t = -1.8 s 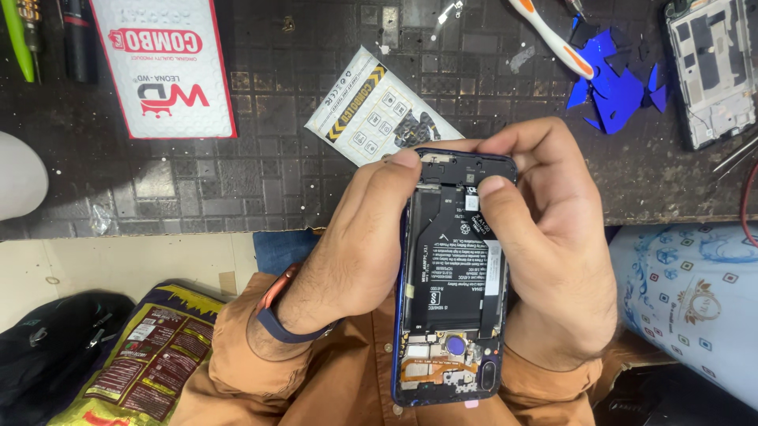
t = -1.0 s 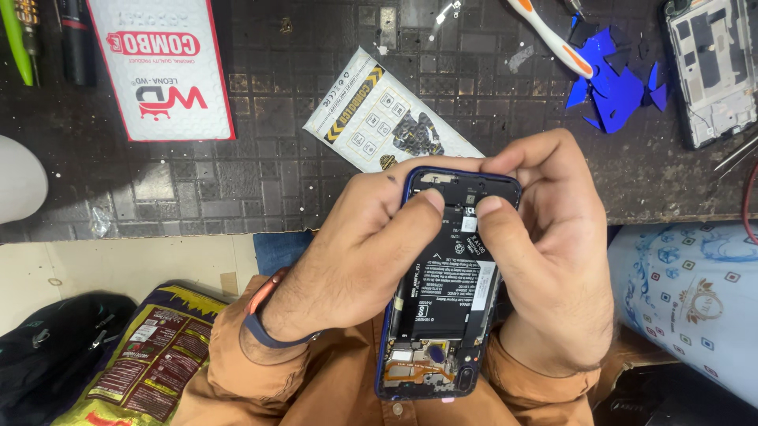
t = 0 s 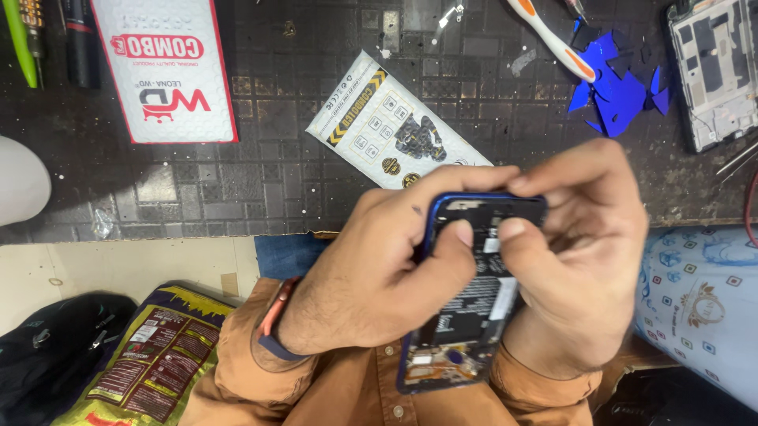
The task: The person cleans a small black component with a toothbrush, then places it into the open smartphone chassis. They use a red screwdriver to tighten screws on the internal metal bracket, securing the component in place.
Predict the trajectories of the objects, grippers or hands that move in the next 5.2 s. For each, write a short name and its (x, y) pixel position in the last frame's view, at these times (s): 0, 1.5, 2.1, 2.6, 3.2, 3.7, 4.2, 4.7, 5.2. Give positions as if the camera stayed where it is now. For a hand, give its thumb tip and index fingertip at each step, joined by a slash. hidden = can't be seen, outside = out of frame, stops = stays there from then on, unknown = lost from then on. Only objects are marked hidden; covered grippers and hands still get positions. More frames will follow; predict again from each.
open blue smartphone: (469, 290) (477, 293) (473, 292) (433, 234) (452, 155) (477, 198) (465, 163) (427, 145) (410, 146)
white printed screen protector packet: (394, 135) (394, 135) (394, 135) (394, 135) (381, 128) (399, 209) (405, 130) (399, 138) (396, 138)
left hand: (465, 236)/(503, 179) (452, 233)/(517, 184) (441, 224)/(499, 191) (372, 195)/(413, 168) (342, 191)/(317, 116) (366, 223)/(322, 143) (360, 186)/(333, 127) (350, 210)/(302, 106) (353, 209)/(313, 112)
right hand: (509, 216)/(539, 187) (517, 238)/(553, 212) (508, 235)/(542, 203) (464, 229)/(463, 209) (479, 151)/(529, 59) (497, 216)/(587, 178) (479, 186)/(576, 150) (445, 166)/(533, 113) (430, 164)/(505, 112)

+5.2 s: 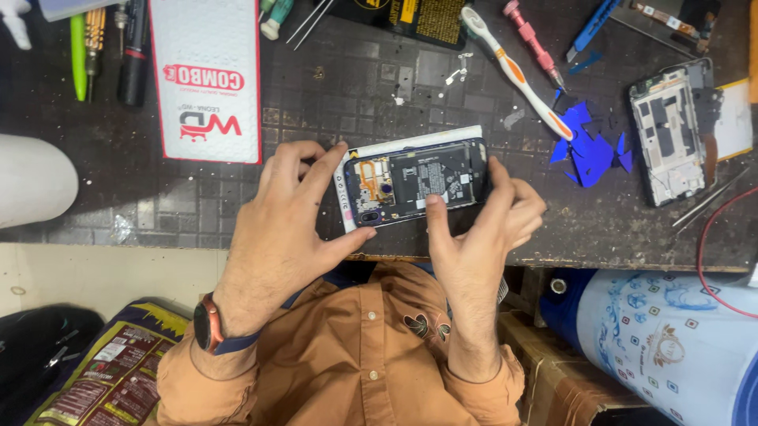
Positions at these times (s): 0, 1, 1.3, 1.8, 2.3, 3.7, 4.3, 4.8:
red precision screwdriver: (533, 44) (530, 28) outside (499, 109) (524, 112) (543, 166) (544, 170) (545, 172)
left hand: (365, 236)/(339, 148) (429, 236)/(415, 148) (432, 222)/(418, 159) (431, 222)/(419, 161) (432, 222)/(423, 163) (454, 219)/(458, 180) (453, 217)/(454, 207) (453, 219)/(453, 209)
right hand: (431, 201)/(497, 160) (540, 59)/(552, 44) (640, 12)/(662, 4) (466, 117)/(481, 101) (494, 114)/(505, 100) (513, 169)/(601, 149) stops

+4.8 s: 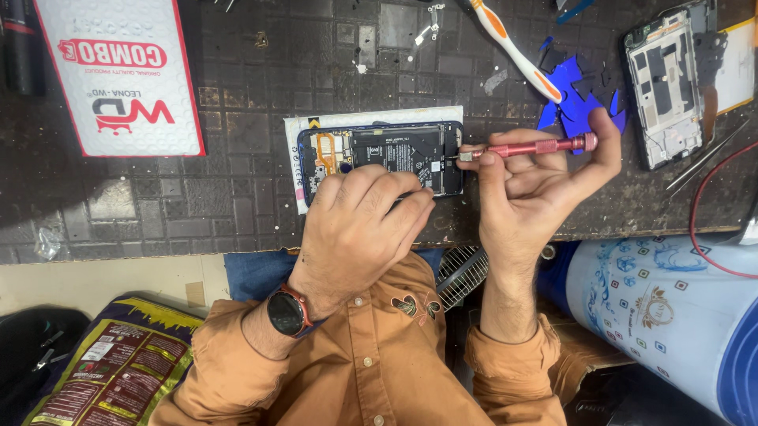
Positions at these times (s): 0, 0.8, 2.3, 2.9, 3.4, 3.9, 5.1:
open blue smartphone: (380, 161) (383, 161) (376, 163) (370, 168) (372, 166) (372, 164) (354, 164)
red precision screwdriver: (527, 148) (506, 176) (489, 166) (480, 172) (487, 171) (488, 169) (447, 17)
left hand: (425, 203)/(424, 194) (424, 204)/(425, 196) (401, 210)/(380, 124) (385, 218)/(378, 125) (387, 214)/(381, 120) (386, 213)/(381, 116) (383, 211)/(376, 116)
right hand: (492, 146)/(599, 115) (473, 161)/(559, 157) (484, 186)/(531, 174) (474, 191)/(526, 177) (473, 185)/(528, 164) (476, 182)/(537, 169) (421, 23)/outside

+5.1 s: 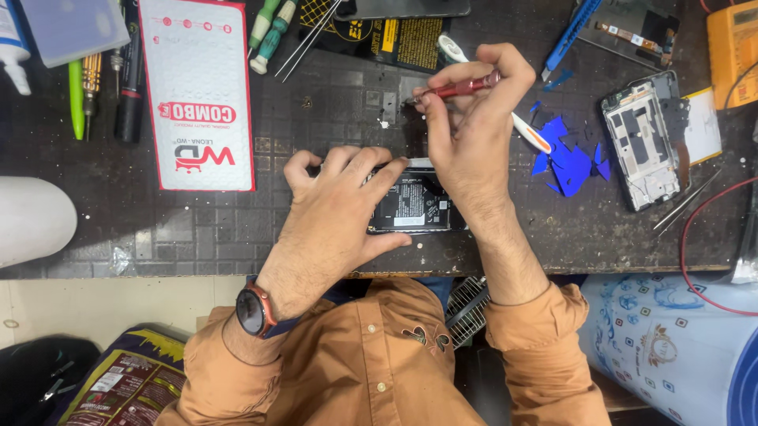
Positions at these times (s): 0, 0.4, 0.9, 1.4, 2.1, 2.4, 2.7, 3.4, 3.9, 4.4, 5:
open blue smartphone: (381, 201) (388, 201) (400, 201) (400, 201) (399, 201) (398, 201) (398, 201) (399, 202) (399, 201) (398, 205) (393, 199)
red precision screwdriver: (457, 89) (493, 111) (527, 215) (515, 225) (513, 227) (513, 228) (513, 227) (503, 254) (484, 240) (502, 243) (490, 236)
left hand: (405, 242)/(401, 162) (405, 243)/(401, 164) (446, 261)/(459, 218) (446, 243)/(452, 218) (447, 241)/(449, 218) (445, 240)/(448, 219) (445, 240)/(448, 220) (444, 239)/(447, 221) (449, 241)/(456, 214) (452, 240)/(447, 159) (441, 241)/(440, 160)
right hand: (436, 93)/(479, 58) (464, 118)/(527, 82) (498, 218)/(561, 197) (487, 227)/(548, 205) (483, 228)/(545, 213) (483, 228)/(546, 213) (484, 226)/(545, 213) (469, 241)/(522, 243) (473, 253)/(496, 239) (490, 253)/(523, 240) (489, 248)/(519, 241)

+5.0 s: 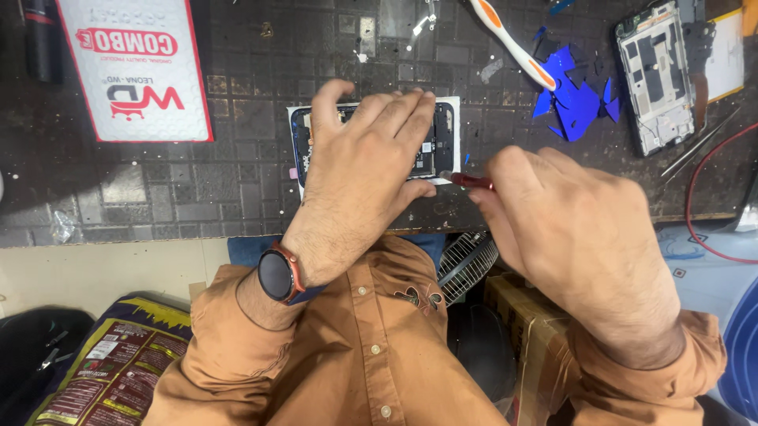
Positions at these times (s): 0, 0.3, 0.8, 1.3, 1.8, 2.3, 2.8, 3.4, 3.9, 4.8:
red precision screwdriver: (481, 182) (479, 183) (471, 180) (483, 186) (472, 179) (486, 172) outside outside (519, 97) (512, 108)
left hand: (427, 191)/(425, 93) (423, 191)/(423, 98) (425, 191)/(424, 98) (426, 191)/(427, 97) (424, 192)/(428, 100) (423, 194)/(427, 105) (422, 196)/(422, 112) (420, 193)/(417, 115) (425, 195)/(426, 98) (424, 195)/(427, 100)
right hand: (479, 197)/(514, 188) (477, 196)/(517, 182) (474, 193)/(527, 193) (478, 195)/(515, 182) (472, 191)/(519, 191) (473, 177)/(502, 150) (425, 16)/outside (388, 12)/outside (495, 94)/(574, 61) (481, 108)/(561, 79)

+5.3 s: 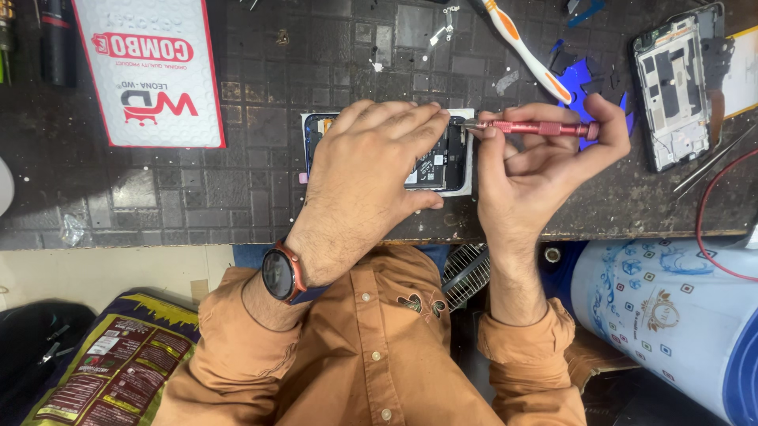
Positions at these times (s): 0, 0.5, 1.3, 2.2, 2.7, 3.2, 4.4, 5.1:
red precision screwdriver: (531, 128) (529, 128) (478, 128) (488, 120) (501, 121) (498, 130) (498, 128) (512, 108)
right hand: (492, 124)/(584, 105) (489, 123)/(580, 107) (476, 137)/(480, 110) (490, 125)/(537, 105) (492, 131)/(559, 117) (493, 132)/(540, 109) (475, 134)/(533, 121) (477, 119)/(532, 74)

